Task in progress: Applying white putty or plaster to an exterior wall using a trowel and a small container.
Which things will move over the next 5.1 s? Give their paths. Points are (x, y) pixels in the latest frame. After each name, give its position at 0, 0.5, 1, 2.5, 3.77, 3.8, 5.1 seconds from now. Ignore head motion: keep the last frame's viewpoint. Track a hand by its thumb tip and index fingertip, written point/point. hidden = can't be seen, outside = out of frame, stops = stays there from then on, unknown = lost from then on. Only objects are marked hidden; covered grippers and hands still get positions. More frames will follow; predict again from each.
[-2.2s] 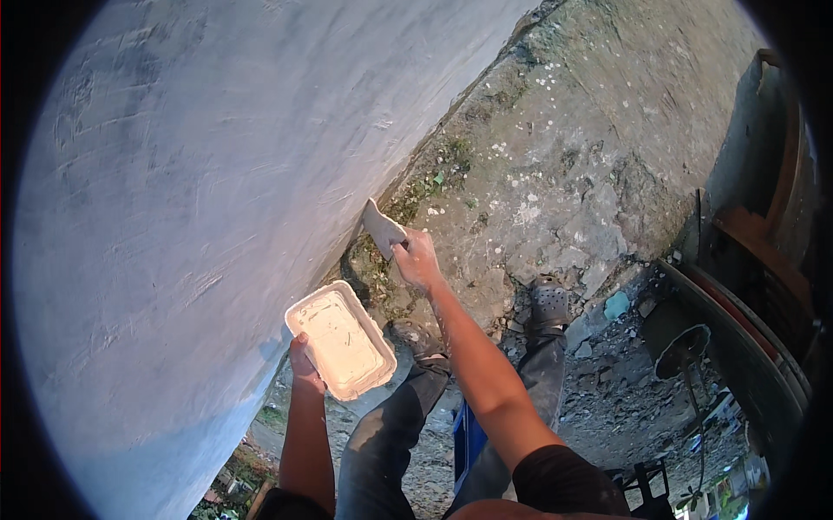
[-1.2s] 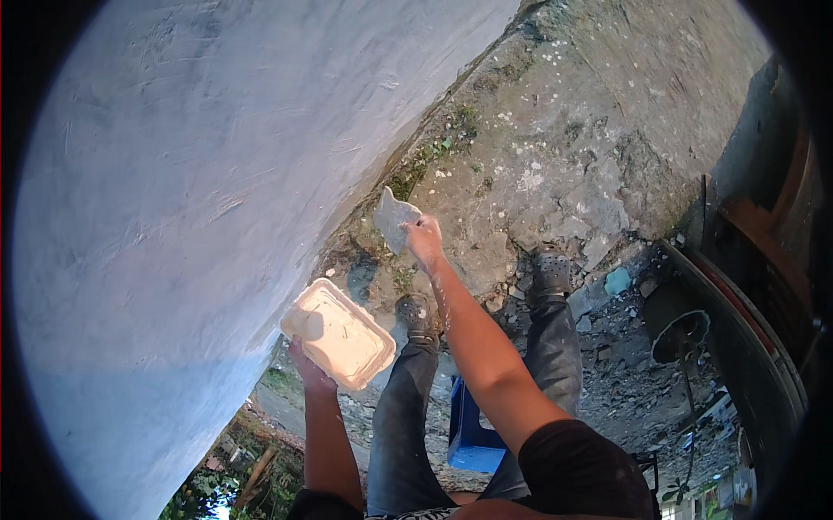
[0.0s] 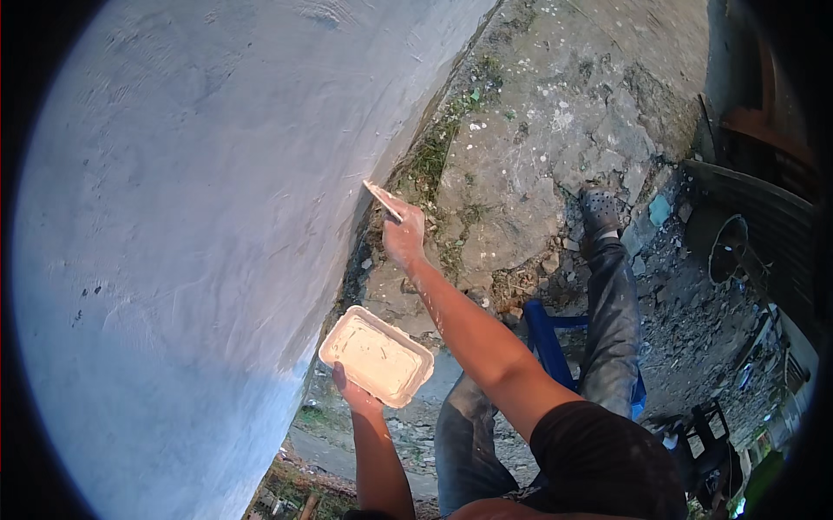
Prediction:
white plastic putty container: (376, 356) (341, 374) (229, 498) outside outside outside outside
flat putty scraper: (384, 200) (417, 256) outside hidden outside outside outside
left hand: (335, 363)/(347, 334) (285, 380)/(308, 349) (167, 493)/(180, 440) outside outside outside outside
right hand: (390, 223)/(378, 198) (420, 257)/(422, 236) outside unknown

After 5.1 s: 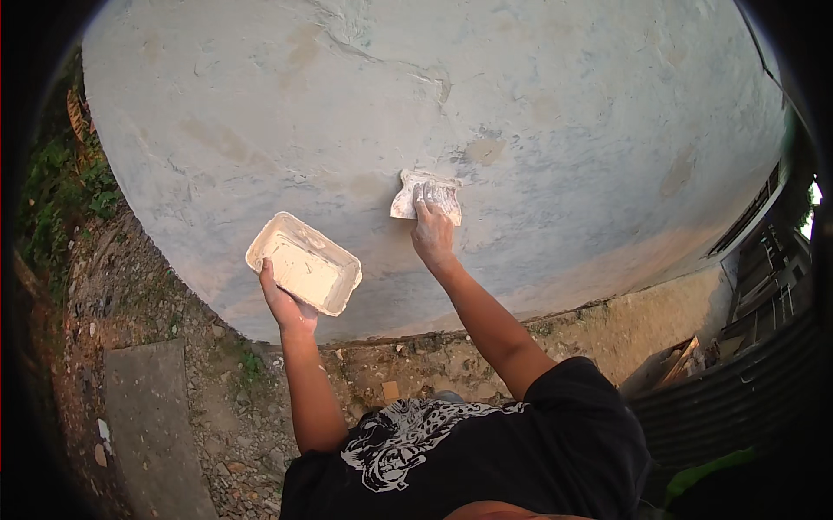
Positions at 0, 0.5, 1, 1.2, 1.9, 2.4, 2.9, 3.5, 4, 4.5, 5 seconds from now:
white plastic putty container: (303, 264) (285, 272) (274, 275) (289, 275) (457, 331) (509, 431) (501, 463) (499, 461) (553, 403) (598, 297) (648, 277)
flat putty scraper: (427, 196) (464, 163) (507, 146) (461, 157) (497, 310) (536, 428) (520, 461) (516, 458) (573, 395) (614, 294) (657, 274)
blue plastic stool: (505, 457) (505, 457) (505, 457) (505, 457) (505, 457) (505, 457) (504, 467) (487, 455) (552, 430) (619, 364) (661, 318)
left hand: (261, 261)/(281, 242) (242, 270)/(261, 251) (236, 271)/(253, 254) (252, 270)/(269, 253) (437, 308)/(450, 305) (502, 410)/(511, 411) (496, 447)/(500, 449) (496, 446)/(501, 446) (545, 385)/(552, 384) (595, 275)/(598, 279) (646, 259)/(646, 262)
right hand: (429, 216)/(426, 190) (449, 188)/(453, 163) (499, 165)/(501, 149) (457, 183)/(458, 154) (501, 308)/(502, 298) (563, 425)/(560, 422) (542, 470)/(555, 466) (536, 461)/(538, 460) (594, 433)/(602, 430) (679, 368)/(677, 368) (710, 316)/(708, 316)

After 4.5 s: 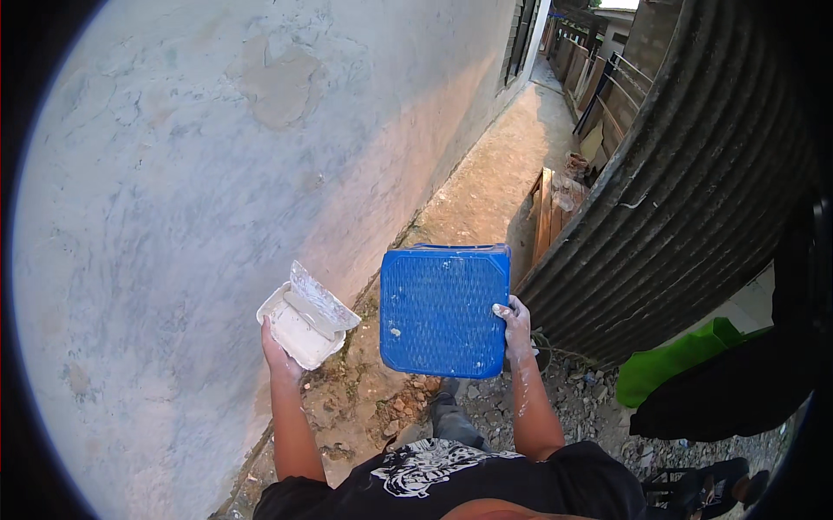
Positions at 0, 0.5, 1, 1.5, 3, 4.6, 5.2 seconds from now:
white plastic putty container: (301, 325) (378, 214) (433, 150) (479, 110) (522, 99) (542, 79) (539, 59)
flat putty scraper: (321, 299) (393, 196) (445, 142) (488, 108) (522, 97) (548, 71) (543, 51)
blue plastic stool: (444, 312) (463, 216) (489, 180) (516, 155) (522, 140) (513, 147) (513, 147)
left hand: (267, 315)/(289, 302) (351, 202)/(364, 199) (415, 136)/(423, 141) (468, 96)/(472, 102) (517, 92)/(517, 96) (536, 73)/(535, 77) (537, 55)/(533, 55)
right hand: (496, 305)/(496, 300) (515, 178)/(514, 177) (530, 129)/(528, 134) (564, 113)/(557, 115) (557, 109)/(552, 109) (555, 74)/(553, 74) (548, 56)/(545, 53)

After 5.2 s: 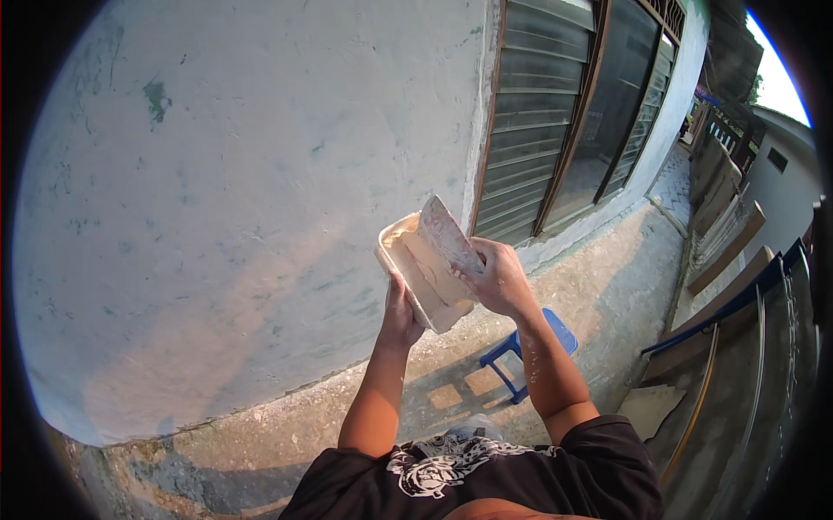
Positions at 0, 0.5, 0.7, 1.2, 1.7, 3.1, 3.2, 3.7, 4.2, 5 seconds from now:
white plastic putty container: (422, 276) (361, 255) (355, 260) (339, 286) (290, 273) (146, 296) (148, 296) (147, 300) (146, 306) (143, 314)
flat putty scraper: (448, 238) (452, 220) (437, 211) (375, 213) (310, 191) (154, 122) (157, 98) (146, 137) (171, 181) (140, 97)
left hand: (385, 270)/(415, 252) (300, 281)/(360, 229) (300, 298)/(351, 233) (297, 291)/(335, 250) (235, 290)/(275, 242) (118, 320)/(135, 292) (120, 318)/(136, 289) (119, 323)/(137, 299) unknown
right hand: (465, 269)/(465, 248) (455, 232)/(451, 209) (429, 233)/(431, 220) (354, 248)/(357, 240) (317, 209)/(304, 202) (165, 138)/(158, 122) (169, 119)/(164, 105) (158, 151)/(151, 134) (178, 191)/(172, 177) (156, 115)/(155, 107)

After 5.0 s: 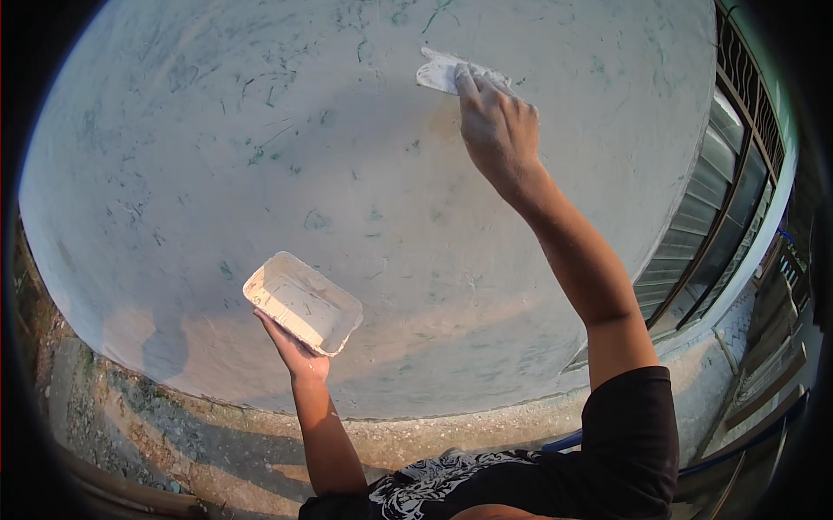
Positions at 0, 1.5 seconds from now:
white plastic putty container: (302, 303) (329, 301)
flat putty scraper: (459, 75) (494, 118)
left hand: (255, 314)/(276, 286) (281, 308)/(302, 280)
right hand: (474, 111)/(474, 101) (492, 141)/(487, 110)

